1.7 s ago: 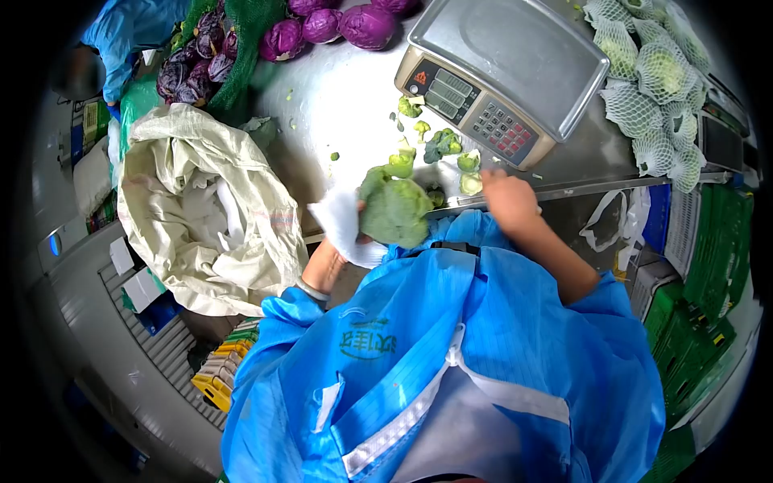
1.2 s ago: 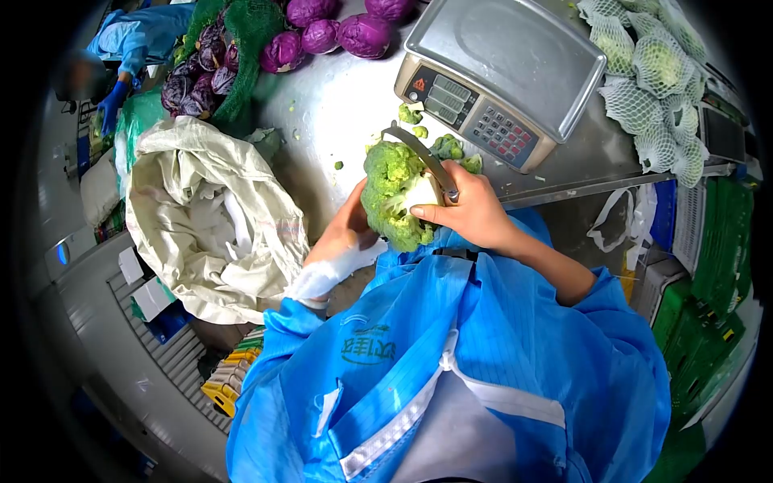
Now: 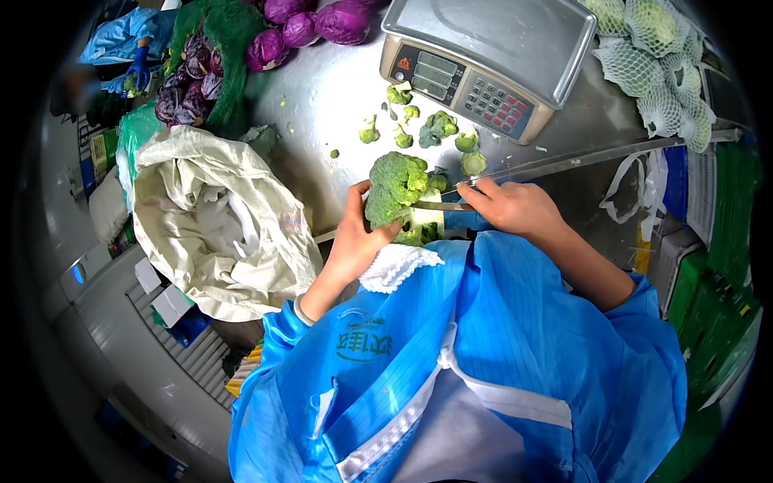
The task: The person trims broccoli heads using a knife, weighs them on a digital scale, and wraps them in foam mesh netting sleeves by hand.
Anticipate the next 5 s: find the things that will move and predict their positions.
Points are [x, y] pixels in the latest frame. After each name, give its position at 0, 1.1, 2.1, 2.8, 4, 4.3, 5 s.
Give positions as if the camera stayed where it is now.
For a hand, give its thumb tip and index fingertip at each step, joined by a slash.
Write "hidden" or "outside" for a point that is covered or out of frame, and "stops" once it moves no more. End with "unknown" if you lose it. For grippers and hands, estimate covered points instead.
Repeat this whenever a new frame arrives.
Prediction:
curved knife with yellowish handle: [465, 206] [464, 159] stops
broccoli head: [402, 197] [491, 10] [489, 15] [489, 15] [591, 119] [725, 107] hidden
white foam mesh sleeve: [396, 266] [514, 45] [372, 198] [504, 30] [616, 126] [728, 108] hidden
broccoli head: hidden hidden hidden [322, 110] [322, 110] [322, 110] [306, 127]
left hand: [397, 223]/[374, 183] [515, 14]/outside [342, 89]/[347, 79] [448, 15]/outside outside/[482, 13] [376, 23]/[385, 26] [302, 130]/[296, 127]
right hand: [486, 206]/[471, 188] [495, 164]/[491, 142] [382, 136]/[390, 123] [557, 19]/[556, 19] [636, 118]/[607, 85] unknown

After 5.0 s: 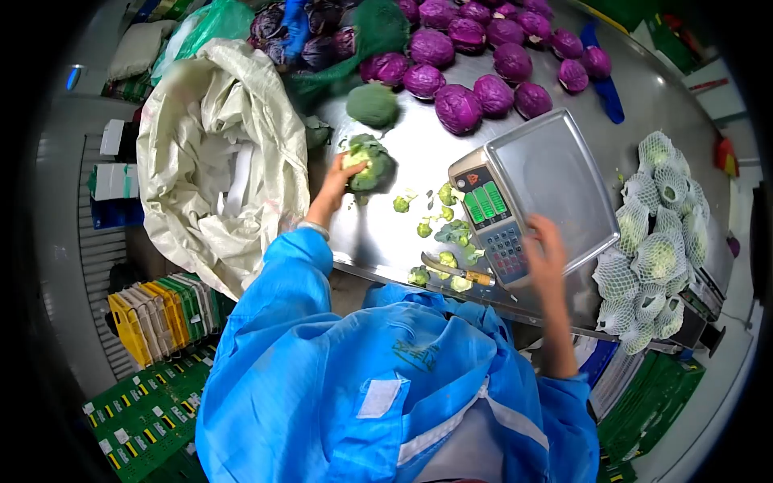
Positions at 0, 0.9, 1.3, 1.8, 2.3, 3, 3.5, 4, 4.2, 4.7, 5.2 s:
broccoli head: [368, 163] [544, 181] [554, 184] [554, 184] [554, 184] [554, 184] [554, 184] [562, 182] [530, 224] [558, 275] [589, 224]
white foam mesh sleeve: [240, 178] [239, 173] [244, 179] [369, 196] [434, 256] [546, 286] [547, 217] [540, 199] [515, 227] [553, 256] [577, 227]
left hand: [365, 164]/[358, 154] [241, 197]/[234, 194] [248, 210]/[241, 210] [357, 245]/[365, 241] [425, 153]/[439, 148] [538, 231]/[544, 237] [516, 187]/[514, 169] [550, 155]/[568, 176] [508, 164]/[527, 181] [544, 195]/[561, 212] [583, 153]/[589, 168]
right hand: [525, 240]/[530, 219] [527, 196]/[555, 166] [411, 258]/[403, 244] [374, 211]/[386, 169] [484, 237]/[486, 204] [556, 264]/[551, 249] [586, 229]/[587, 217] [580, 212]/[574, 205] [579, 230]/[568, 243] [620, 237]/[605, 219] [604, 245]/[583, 222]

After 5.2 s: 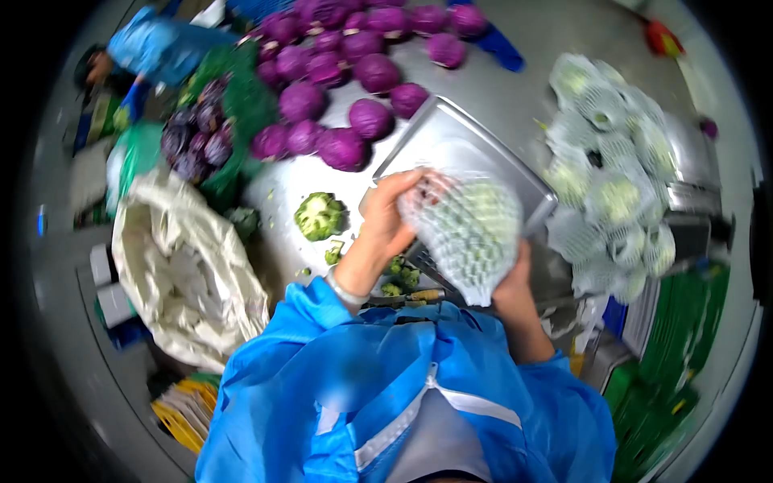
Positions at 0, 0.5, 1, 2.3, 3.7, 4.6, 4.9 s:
broccoli head: [473, 227] [519, 104] stops
white foam mesh sleeve: [466, 233] [521, 106] stops
broccoli head: [320, 216] [315, 216] [394, 199] [391, 243] [421, 254] [595, 135] [550, 155]
white foam mesh sleeve: hidden hidden hidden [311, 335] [410, 249] [591, 135] [550, 155]
left hand: [413, 171]/[429, 181] [313, 220]/[307, 218] [402, 221]/[400, 188] [309, 291]/[294, 279] [359, 174]/[423, 178] [299, 228]/[292, 206] [230, 255]/[212, 240]
right hand: [515, 232]/[482, 218] [531, 108]/[547, 91] [412, 200]/[438, 159] [313, 321]/[317, 287] [443, 231]/[439, 231] [601, 148]/[616, 125] [501, 197]/[507, 167]

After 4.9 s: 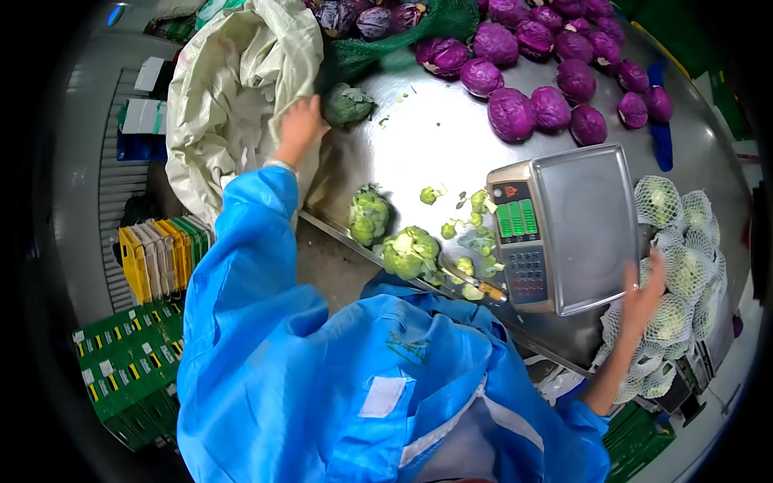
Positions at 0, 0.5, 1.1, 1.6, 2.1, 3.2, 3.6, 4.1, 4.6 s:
broccoli head: [411, 252] [421, 225] [449, 205] [449, 205] [449, 205] [449, 205] [459, 209] [605, 252] [609, 263]
white foam mesh sleeve: hidden hidden hidden hidden hidden [339, 182] [354, 214] [447, 288] [503, 332]
dark green broccoli head: [347, 105] [391, 135] [412, 178] stops
bunch of white foam sleeves: hidden hidden hidden [280, 120] [302, 172] [315, 151] stops
left hand: [325, 127]/[317, 100] [382, 147]/[392, 123] [254, 110]/[264, 95] [275, 123]/[277, 117] [269, 131]/[266, 123] [324, 146]/[328, 133] [360, 141]/[370, 123] [513, 223]/[521, 221] [525, 311]/[530, 309]
right hand: [632, 267]/[651, 249] [398, 236]/[413, 203] [359, 185]/[358, 166] [358, 232]/[360, 218] [291, 160]/[307, 137] [346, 178]/[364, 162] [450, 223]/[490, 193] [601, 271]/[628, 263] [570, 316]/[567, 301]

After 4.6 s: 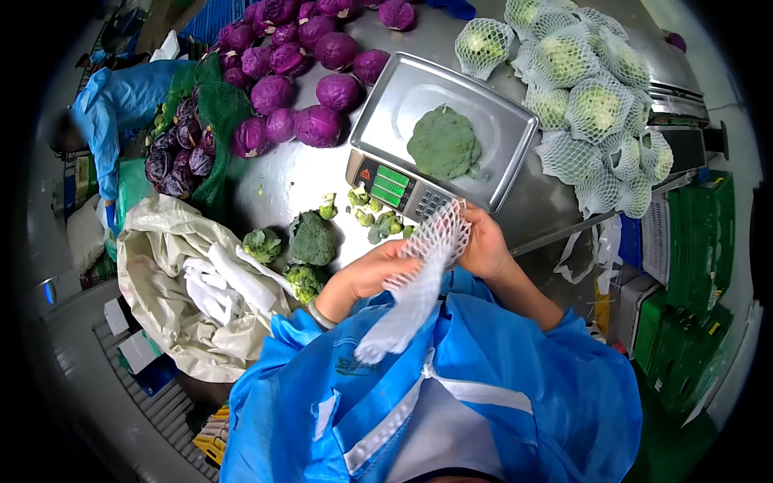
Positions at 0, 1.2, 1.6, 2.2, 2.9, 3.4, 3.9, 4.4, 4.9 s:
broccoli head: [443, 142] [468, 230] [584, 129] hidden hidden hidden hidden hidden hidden
white foam mesh sleeve: [417, 280] [471, 219] [583, 125] hidden hidden hidden hidden hidden hidden
dark green broccoli head: [312, 238] [312, 238] [312, 238] [313, 231] [432, 135] [440, 133] stops
white foam mesh sleeve: hidden hidden hidden hidden [194, 298] [266, 250] [345, 258] [440, 232] [430, 137]
left hand: [416, 250]/[431, 242] [415, 160]/[448, 159] [427, 120]/[438, 112] [321, 241]/[294, 219] [190, 296]/[174, 298] [250, 269]/[236, 253] [333, 193]/[337, 179] [417, 205]/[428, 195] [393, 137]/[393, 133]
right hand: [462, 213]/[443, 207] [524, 170]/[505, 170] [573, 159]/[576, 134] [473, 107]/[470, 71] [436, 133]/[458, 112] [273, 292]/[260, 250] [342, 223]/[347, 175] [486, 185]/[473, 177] [470, 117]/[476, 114]

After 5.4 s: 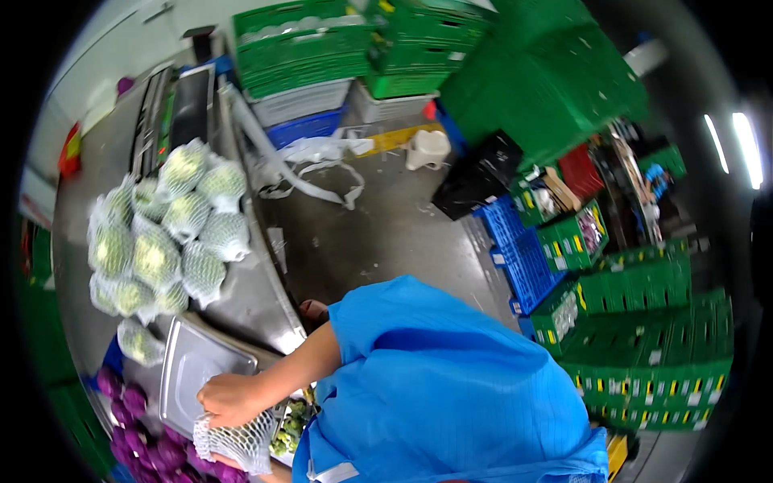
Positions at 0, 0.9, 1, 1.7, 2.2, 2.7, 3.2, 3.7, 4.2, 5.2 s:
dark green broccoli head: [239, 432] [189, 307] [144, 237] [108, 310] [105, 319] stops
white foam mesh sleeve: [237, 440] [197, 305] [152, 234] [108, 302] [106, 320] stops
light green broccoli head: outside outside outside outside [316, 462] [208, 447] [200, 415] [200, 415] [200, 415] [258, 467]
white foam mesh sleeve: hidden hidden hidden hidden hidden outside outside [291, 480] [207, 417] [258, 466]
left hand: [208, 420]/[209, 401] [210, 444]/[210, 436] [214, 451]/[215, 444] outside outside outside outside [273, 482]/[267, 469] [215, 441]/[216, 444] outside/[225, 474]
right hand: [220, 423]/[224, 413] [195, 283]/[189, 286] [159, 228]/[151, 224] [101, 303]/[88, 288] [311, 462]/[301, 478] [215, 444]/[191, 439] outside [247, 465]/[243, 470] [181, 395]/[175, 388] [222, 430]/[219, 423]

